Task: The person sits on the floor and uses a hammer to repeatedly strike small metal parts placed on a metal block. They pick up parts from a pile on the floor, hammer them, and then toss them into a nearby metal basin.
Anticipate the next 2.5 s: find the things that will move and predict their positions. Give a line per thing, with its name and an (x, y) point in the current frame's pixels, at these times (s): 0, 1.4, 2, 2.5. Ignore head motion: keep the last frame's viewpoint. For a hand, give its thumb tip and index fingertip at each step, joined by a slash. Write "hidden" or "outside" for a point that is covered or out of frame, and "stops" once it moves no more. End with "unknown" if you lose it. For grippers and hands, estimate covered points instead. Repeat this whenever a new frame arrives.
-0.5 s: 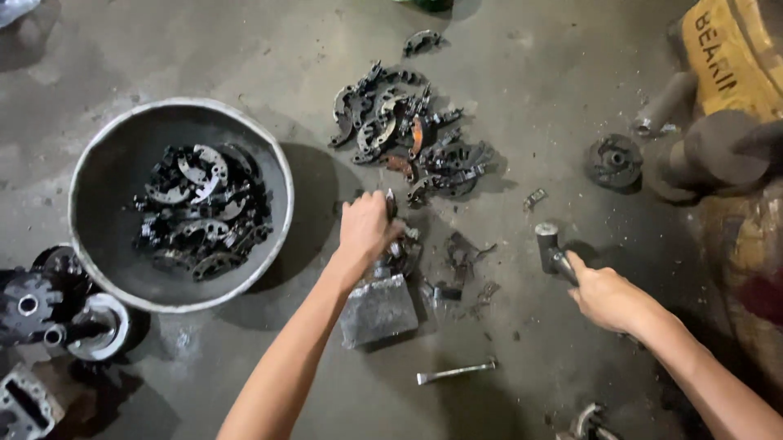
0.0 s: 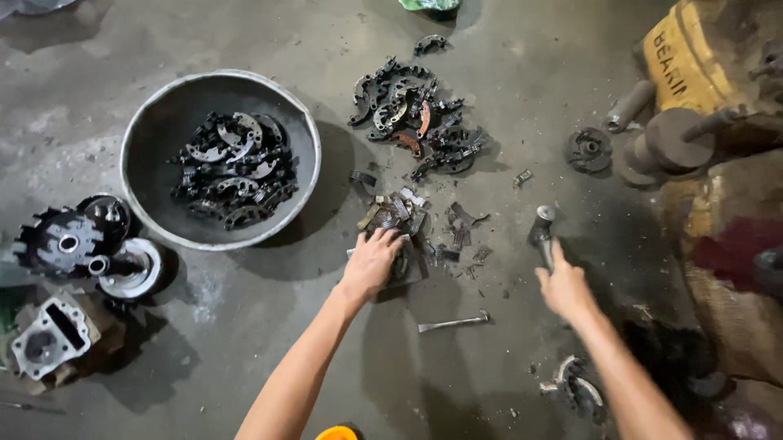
metal hammer: (543, 233) (452, 237) (453, 261) (454, 271)
dark curved metal clutch shoe: (398, 258) (389, 268) (388, 271) (393, 263)
left hand: (385, 256)/(401, 239) (390, 274)/(377, 271) (391, 279)/(378, 276) (398, 290)/(393, 282)
right hand: (535, 275)/(550, 246) (443, 284)/(453, 241) (430, 297)/(447, 263) (457, 312)/(461, 278)

